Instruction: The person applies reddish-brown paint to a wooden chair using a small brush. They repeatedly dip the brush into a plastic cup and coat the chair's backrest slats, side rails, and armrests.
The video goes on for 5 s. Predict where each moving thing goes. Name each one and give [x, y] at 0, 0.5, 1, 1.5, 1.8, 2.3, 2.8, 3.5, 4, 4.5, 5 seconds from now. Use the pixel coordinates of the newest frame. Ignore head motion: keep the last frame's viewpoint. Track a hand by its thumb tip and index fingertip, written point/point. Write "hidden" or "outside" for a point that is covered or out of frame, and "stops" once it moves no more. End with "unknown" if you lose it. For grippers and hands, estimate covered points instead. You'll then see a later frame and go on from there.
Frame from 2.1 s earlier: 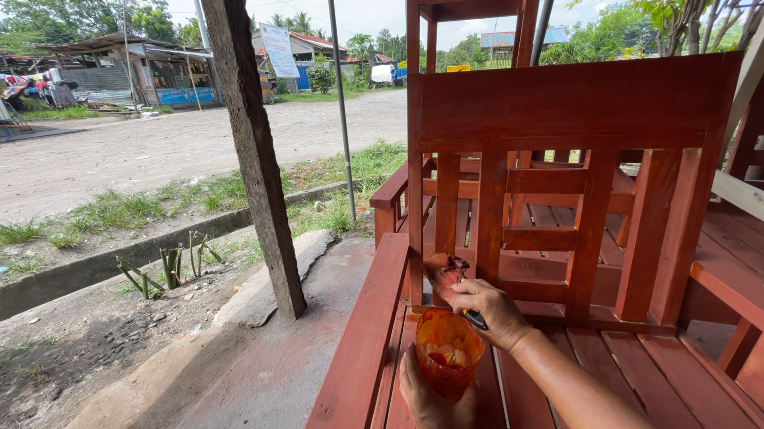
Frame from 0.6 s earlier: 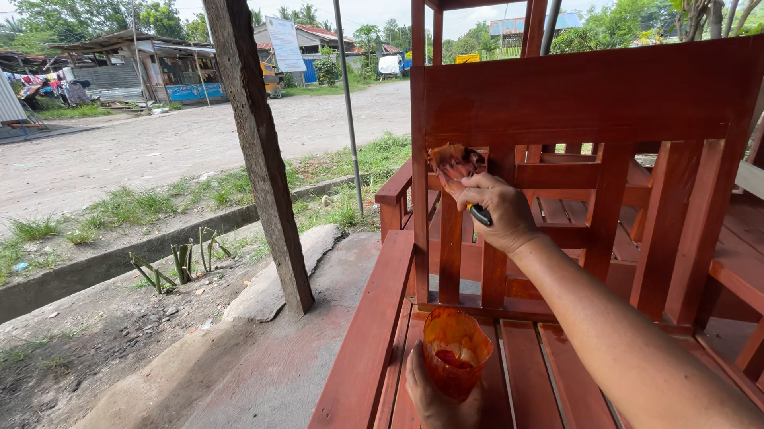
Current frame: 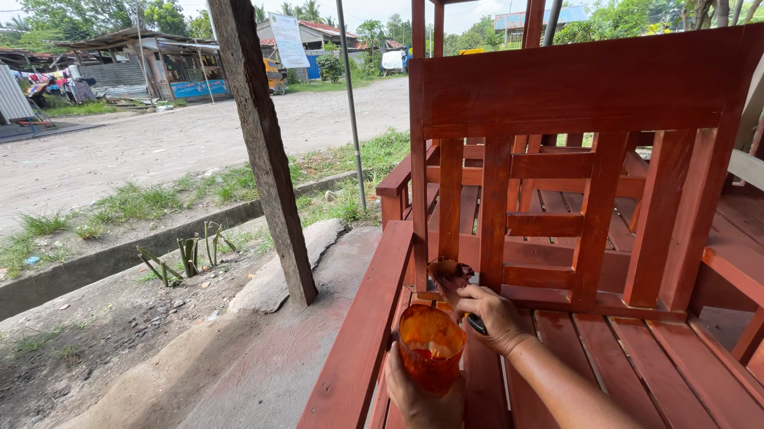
paintbrush with yellow and black handle: [461, 296] [457, 311] [435, 261] [435, 294] [443, 273] [436, 213] [447, 273] [443, 246] [433, 120] [426, 195] [420, 122]
left hand: [457, 375]/[393, 344] [454, 367]/[390, 340] [453, 359]/[388, 335] [452, 358]/[388, 332] [454, 363]/[390, 335] [455, 366]/[391, 337] [456, 364]/[388, 335] [457, 371]/[387, 336] [457, 368]/[389, 335] [460, 371]/[386, 336] [460, 374]/[387, 334]
right hand: [468, 315]/[460, 316] [465, 320]/[455, 316] [431, 259]/[433, 256] [435, 296]/[436, 294] [446, 284]/[446, 282] [436, 213]/[438, 213] [444, 272]/[451, 274] [441, 247]/[445, 244] [430, 120]/[432, 121] [427, 214]/[423, 218] [427, 147]/[418, 146]

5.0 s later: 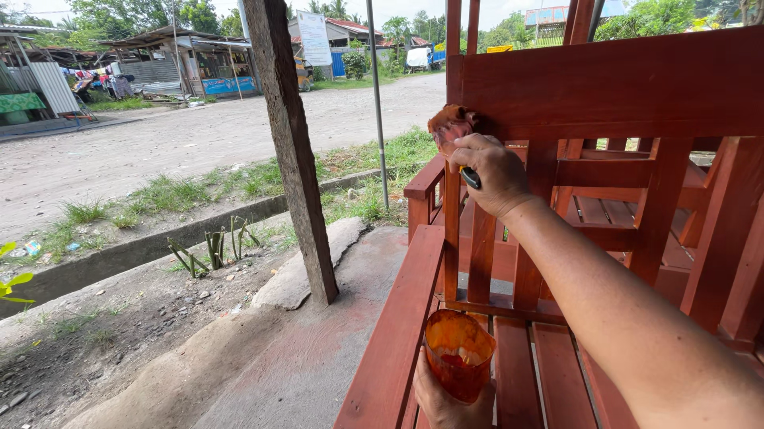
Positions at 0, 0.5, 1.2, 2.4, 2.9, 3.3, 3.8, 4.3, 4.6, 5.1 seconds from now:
orange-stained plastic cup: [460, 354] [459, 354] [461, 356] [466, 355] [466, 356] [462, 354] [458, 354] [451, 345] [449, 341] [446, 338]
paintbrush with yellow and black handle: [460, 145] [463, 256] [470, 84] [487, 225] [489, 219] [485, 269] [473, 295] [474, 278] [468, 294] [468, 301]
left hand: [489, 386]/[420, 343] [490, 384]/[420, 346] [482, 382]/[418, 346] [493, 387]/[425, 342] [495, 392]/[427, 348] [495, 388]/[423, 346] [488, 381]/[421, 348] [482, 371]/[419, 343] [477, 361]/[421, 339] [471, 353]/[419, 338]
right hand: [465, 169]/[457, 169] [469, 266]/[465, 266] [465, 90]/[470, 92] [475, 225]/[481, 228] [482, 219]/[487, 223] [476, 270]/[482, 275] [470, 296]/[475, 293] [470, 277]/[474, 278] [465, 296]/[467, 293] [466, 301]/[467, 299]

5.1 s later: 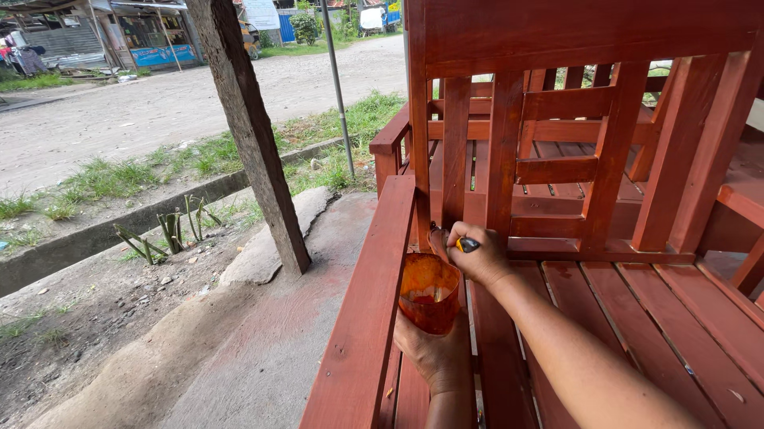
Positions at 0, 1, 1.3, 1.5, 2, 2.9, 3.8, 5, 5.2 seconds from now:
orange-stained plastic cup: [429, 292] [431, 292] [438, 299] [440, 302] [439, 301] [517, 318] [595, 353] outside outside
paintbrush with yellow and black handle: [452, 243] [495, 247] [514, 208] [527, 146] [524, 102] [631, 252] [652, 343] [587, 301] [527, 336]
left hand: [463, 307]/[393, 295] [468, 311]/[396, 296] [479, 328]/[400, 301] [485, 332]/[398, 304] [480, 324]/[395, 297] [553, 356]/[464, 301] [646, 418]/[546, 307] outside outside
right hand: [450, 244]/[451, 240] [486, 241]/[495, 239] [507, 208]/[518, 206] [515, 144]/[527, 142] [509, 105]/[524, 101] [635, 272]/[636, 252] [635, 380]/[631, 359] [627, 304]/[631, 296] [531, 346]/[534, 336]

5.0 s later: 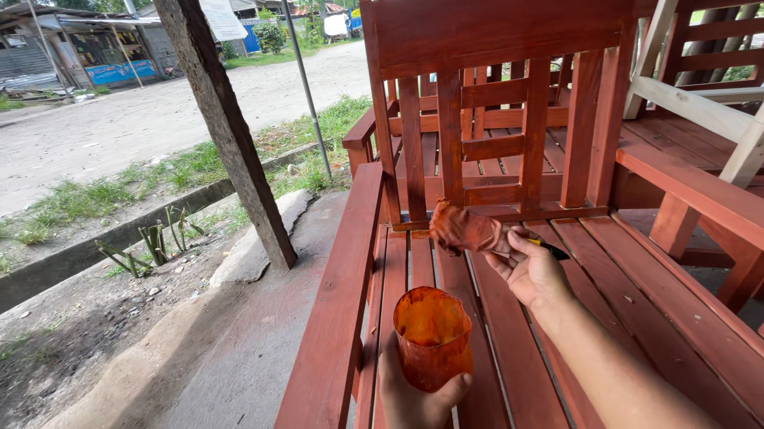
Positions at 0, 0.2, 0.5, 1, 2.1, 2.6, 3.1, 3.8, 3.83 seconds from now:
orange-stained plastic cup: [433, 338] [420, 357] [425, 357] [422, 355] [414, 353] [412, 355] [413, 355] [419, 353] [419, 353]
paintbrush with yellow and black handle: [492, 236] [453, 257] [412, 289] [410, 244] [403, 249] [409, 259] [413, 242] [395, 242] [395, 248]
left hand: [466, 368]/[401, 324] [456, 393]/[384, 341] [456, 393]/[384, 340] [408, 362]/[381, 337] [446, 382]/[381, 336] [441, 384]/[379, 334] [443, 386]/[373, 338] [450, 381]/[385, 333] [450, 380]/[385, 333]
right hand: [513, 234]/[516, 229] [456, 262]/[457, 256] [414, 309]/[415, 298] [419, 237]/[410, 240] [395, 249]/[402, 248] [408, 252]/[408, 256] [414, 235]/[416, 235] [393, 251]/[390, 248] [395, 254]/[392, 253]

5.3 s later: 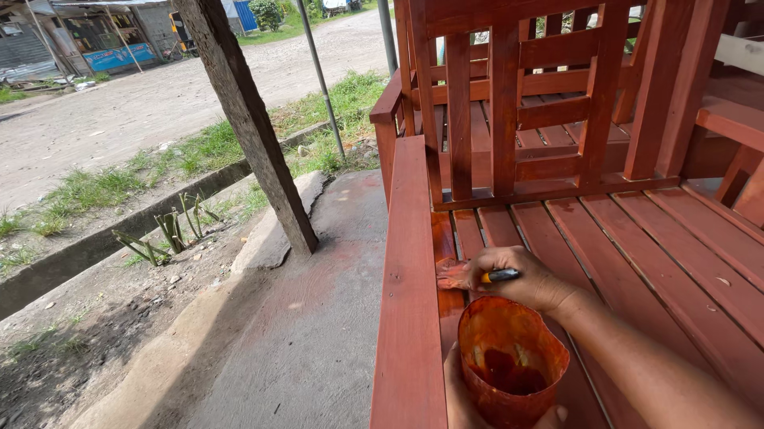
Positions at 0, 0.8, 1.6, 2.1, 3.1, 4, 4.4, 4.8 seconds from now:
orange-stained plastic cup: [510, 361] [484, 351] [460, 400] [462, 406] [437, 376] [458, 387] outside outside
paintbrush with yellow and black handle: [475, 276] [430, 232] [466, 322] [455, 277] [442, 308] [456, 315] [455, 306] [429, 293]
left hand: [554, 404]/[463, 336] [530, 397]/[436, 337] [513, 421]/[404, 404] [508, 426]/[404, 418] [482, 378]/[394, 397] [506, 404]/[408, 405] outside outside
right hand: [471, 293]/[473, 288] [437, 241]/[431, 243] [479, 336]/[479, 342] [465, 269]/[469, 269] [427, 308]/[433, 303] [445, 313]/[450, 307] [465, 296]/[460, 297] [442, 285]/[431, 285]

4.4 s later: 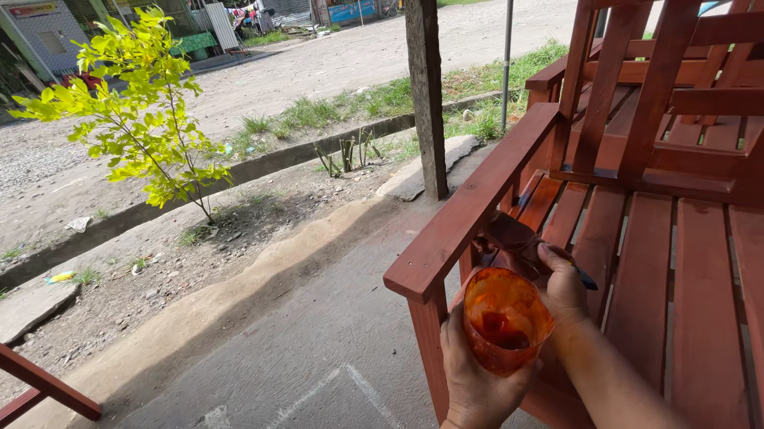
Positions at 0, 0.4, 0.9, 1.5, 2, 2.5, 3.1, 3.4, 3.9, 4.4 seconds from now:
orange-stained plastic cup: [505, 321] [499, 338] [499, 337] [494, 339] [500, 339] [493, 341] [493, 339] [491, 342] [497, 324] [492, 320]
paintbrush with yellow and black handle: [534, 251] [519, 240] [523, 252] [508, 255] [531, 246] [517, 234] [526, 257] [530, 251] [544, 269] [536, 248]
left hand: [536, 361]/[461, 299] [519, 381]/[449, 316] [524, 371]/[451, 314] [517, 376]/[447, 316] [522, 374]/[449, 316] [518, 377]/[448, 316] [523, 378]/[454, 314] [523, 380]/[454, 317] [537, 364]/[452, 304] [530, 361]/[447, 301]
right hand: [545, 246]/[541, 247] [533, 237]/[524, 234] [526, 248]/[535, 251] [504, 254]/[507, 253] [534, 242]/[541, 242] [529, 235]/[520, 230] [527, 256]/[534, 253] [526, 248]/[534, 246] [522, 283]/[526, 271] [538, 265]/[536, 259]

